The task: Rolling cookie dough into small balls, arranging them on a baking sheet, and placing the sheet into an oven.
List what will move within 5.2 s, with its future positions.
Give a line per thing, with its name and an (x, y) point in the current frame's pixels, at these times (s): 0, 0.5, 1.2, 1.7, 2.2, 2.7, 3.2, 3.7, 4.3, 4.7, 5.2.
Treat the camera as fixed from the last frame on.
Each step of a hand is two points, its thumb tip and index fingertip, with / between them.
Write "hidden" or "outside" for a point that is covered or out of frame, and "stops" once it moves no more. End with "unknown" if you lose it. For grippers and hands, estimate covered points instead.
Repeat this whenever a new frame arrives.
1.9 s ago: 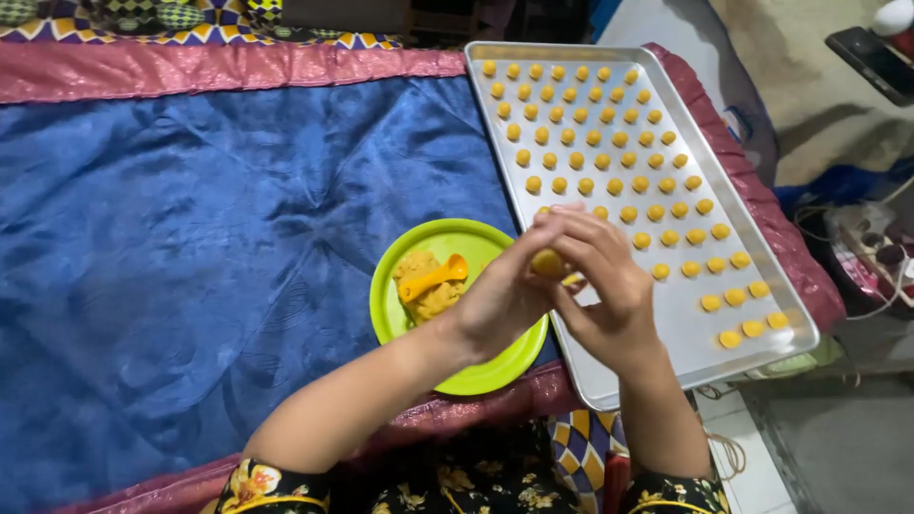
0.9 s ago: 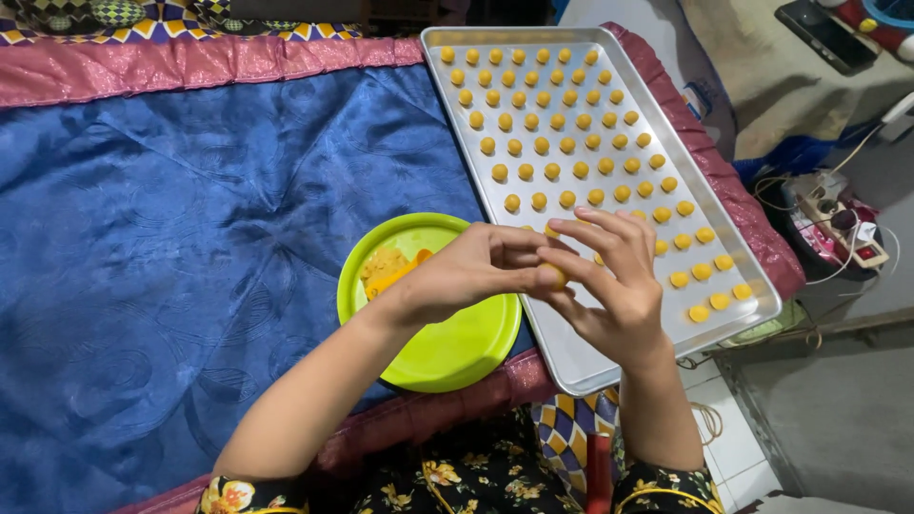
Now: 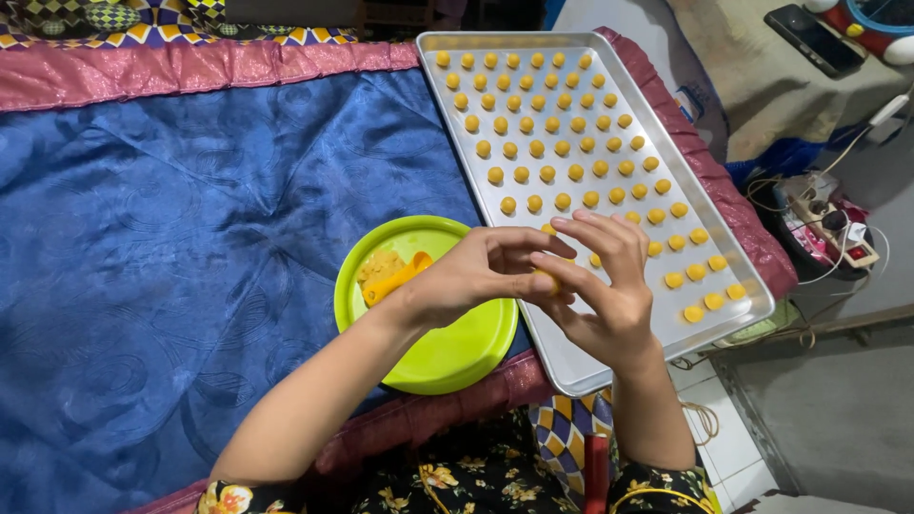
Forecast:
orange plastic measuring spoon: (398, 276) (398, 276) (398, 276) (398, 276) (407, 271) (379, 244) (362, 253) (361, 255) stops
small yellow dough ball: (547, 281) (557, 285) (675, 275) (639, 284) stops
small yellow dough ball: hidden hidden hidden hidden hidden hidden hidden (416, 262) (424, 266) (431, 268) (436, 284)
large lump of yellow dough: (383, 274) (383, 274) (383, 274) (383, 274) (383, 274) (391, 306) (385, 291) (393, 279) (377, 294) stops
left hand: (546, 286)/(570, 248) (552, 287)/(567, 248) (584, 310)/(580, 216) (570, 320)/(579, 229) (394, 256)/(393, 260) (380, 256)/(364, 258) (353, 262)/(349, 255) (362, 271)/(352, 252) (364, 271)/(353, 249) (362, 271)/(352, 248) (366, 278)/(357, 252)
right hand: (523, 273)/(533, 254) (575, 343)/(552, 241) (673, 281)/(675, 265) (667, 275)/(670, 256) (523, 291)/(513, 256) (400, 323)/(389, 277) (401, 290)/(392, 277) (419, 267)/(405, 253) (406, 292)/(386, 289) (435, 271)/(420, 248) (444, 289)/(424, 259)

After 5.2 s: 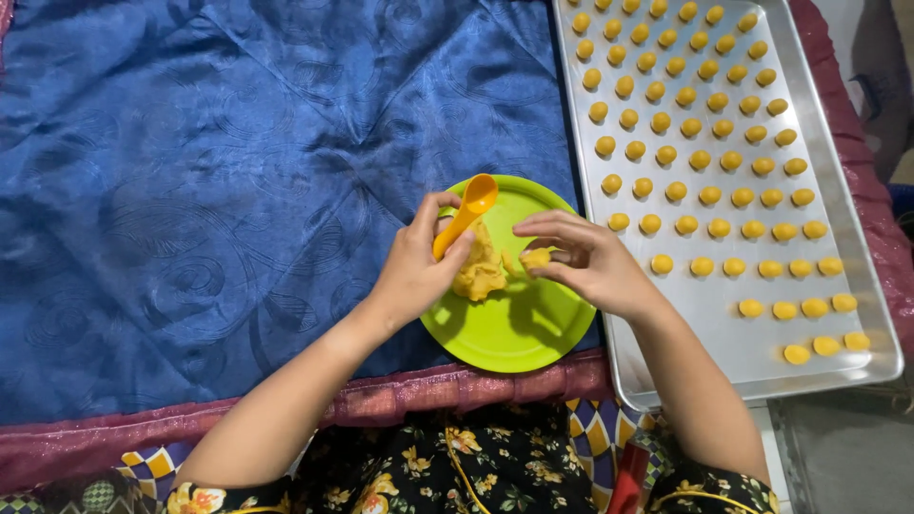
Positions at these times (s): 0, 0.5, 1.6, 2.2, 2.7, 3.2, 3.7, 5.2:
orange plastic measuring spoon: (466, 214) (474, 221) (474, 226) (496, 257) (512, 269) (516, 272) (519, 271) (463, 239)
small yellow dough ball: (536, 258) (554, 251) (567, 223) (531, 244) (537, 253) (539, 253) (532, 263) hidden
large lump of yellow dough: (478, 263) (479, 264) (479, 270) (467, 236) stops
left hand: (469, 238)/(465, 208) (474, 243)/(471, 211) (475, 246)/(475, 218) (491, 273)/(500, 251) (502, 284)/(510, 266) (501, 286)/(517, 273) (500, 289)/(515, 277) (597, 215)/(605, 170)
right hand: (543, 266)/(529, 228) (543, 265)/(535, 209) (565, 220)/(550, 215) (530, 252)/(531, 225) (531, 263)/(515, 236) (525, 265)/(516, 244) (533, 247)/(520, 243) (539, 220)/(626, 145)

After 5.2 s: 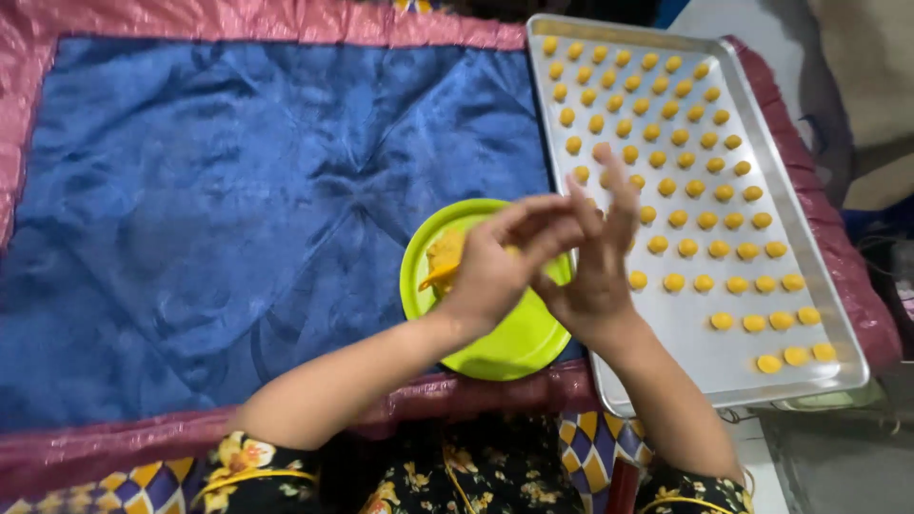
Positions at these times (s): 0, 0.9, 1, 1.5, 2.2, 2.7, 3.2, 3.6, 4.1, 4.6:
orange plastic measuring spoon: (441, 274) (441, 274) (441, 274) (441, 274) (441, 274) (441, 274) (441, 274) (441, 274) (486, 265) (485, 253)
small yellow dough ball: hidden hidden hidden hidden hidden (624, 294) (772, 349) (761, 361) (740, 355) (740, 355)
large lump of yellow dough: (447, 258) (447, 258) (447, 258) (447, 258) (447, 258) (447, 258) (447, 258) (447, 258) (447, 258) (472, 290)
left hand: (562, 238)/(566, 203) (542, 311)/(634, 219) (541, 215)/(603, 182) (577, 276)/(626, 224) (547, 244)/(597, 217) (620, 242)/(643, 212) (655, 253)/(674, 233) (673, 276)/(701, 248) (468, 272)/(470, 261) (471, 266)/(466, 264)
right hand: (516, 248)/(575, 178) (538, 347)/(464, 205) (513, 326)/(465, 207) (527, 365)/(440, 247) (534, 349)/(472, 231) (615, 305)/(626, 271) (769, 361)/(776, 333) (765, 372)/(764, 353) (637, 345)/(631, 300) (475, 314)/(490, 288)

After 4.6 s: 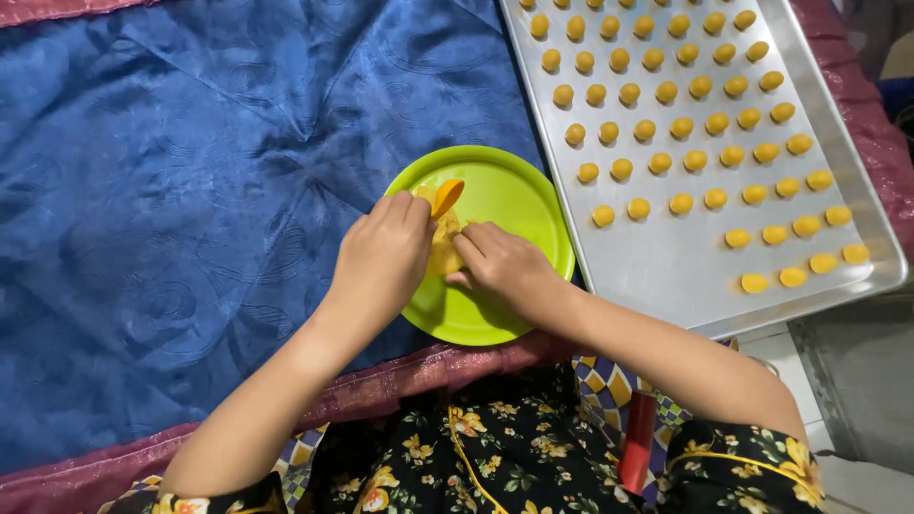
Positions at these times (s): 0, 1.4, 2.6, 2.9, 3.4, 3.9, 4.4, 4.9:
orange plastic measuring spoon: (438, 208) (411, 212) (419, 220) (420, 220) (426, 222) (437, 235) (444, 249) (448, 267)
small yellow dough ball: hidden (474, 259) (504, 206) (517, 214) (537, 186) (518, 197) (508, 218) (461, 251)
large lump of yellow dough: (444, 243) (438, 240) (441, 244) (442, 244) (446, 245) (424, 222) stops
left hand: (429, 222)/(423, 221) (414, 240)/(397, 207) (415, 245)/(413, 217) (418, 242)/(416, 214) (423, 243)/(424, 217) (431, 261)/(434, 236) (437, 275)/(446, 251) (443, 283)/(455, 261)
right hand: (445, 273)/(459, 241) (481, 265)/(481, 238) (514, 239)/(487, 183) (522, 217)/(502, 206) (531, 186)/(513, 176) (509, 211)/(502, 172) (499, 231)/(492, 186) (467, 251)/(441, 220)

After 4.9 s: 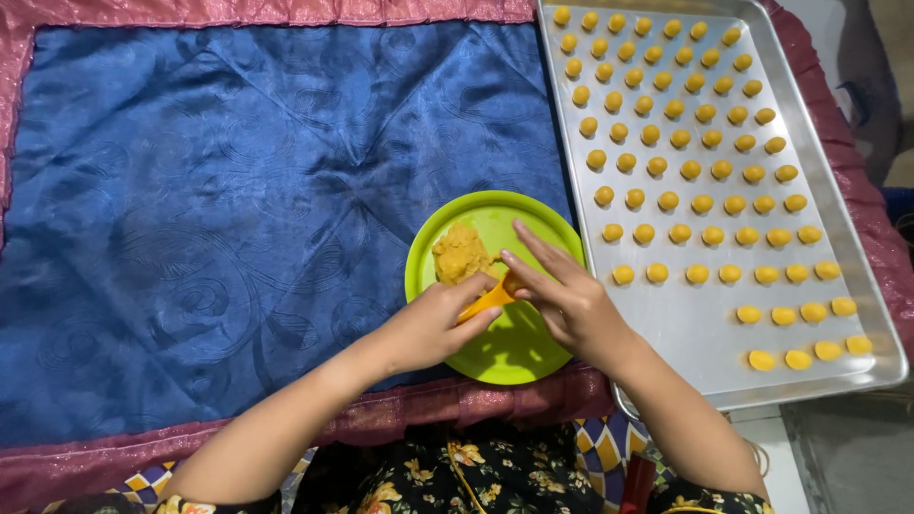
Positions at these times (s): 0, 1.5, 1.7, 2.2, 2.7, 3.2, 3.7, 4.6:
orange plastic measuring spoon: (490, 298) (492, 293) (497, 294) (482, 283) (467, 273) stops
left hand: (489, 312)/(500, 294) (491, 304)/(499, 294) (494, 309)/(500, 298) (568, 317)/(546, 218) (505, 287)/(586, 256) (526, 414)/(560, 338) (536, 447)/(617, 344) (541, 440)/(636, 376)
right hand: (519, 285)/(501, 254) (515, 282)/(508, 248) (517, 276)/(513, 255) (517, 300)/(567, 203) (514, 418)/(497, 284) outside/(438, 421) (530, 489)/(486, 388) outside/(443, 447)

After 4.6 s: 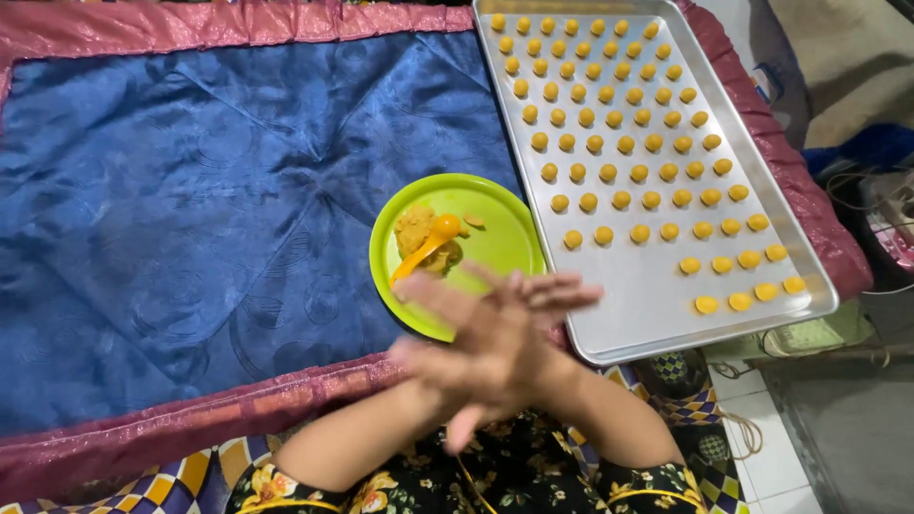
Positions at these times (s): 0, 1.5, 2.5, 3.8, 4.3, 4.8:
orange plastic measuring spoon: (426, 247) (426, 247) (426, 247) (406, 227) (416, 232) (421, 234)
small yellow dough ball: hidden hidden (700, 256) (640, 255) stops
left hand: (470, 326)/(550, 272) (472, 243)/(520, 234) (526, 247)/(567, 242) (396, 247)/(395, 234) (402, 250)/(403, 239) (405, 253)/(406, 239)
right hand: (458, 439)/(389, 345) (476, 314)/(473, 271) (694, 261)/(702, 243) (444, 268)/(439, 227) (447, 236)/(443, 233) (480, 216)/(466, 193)

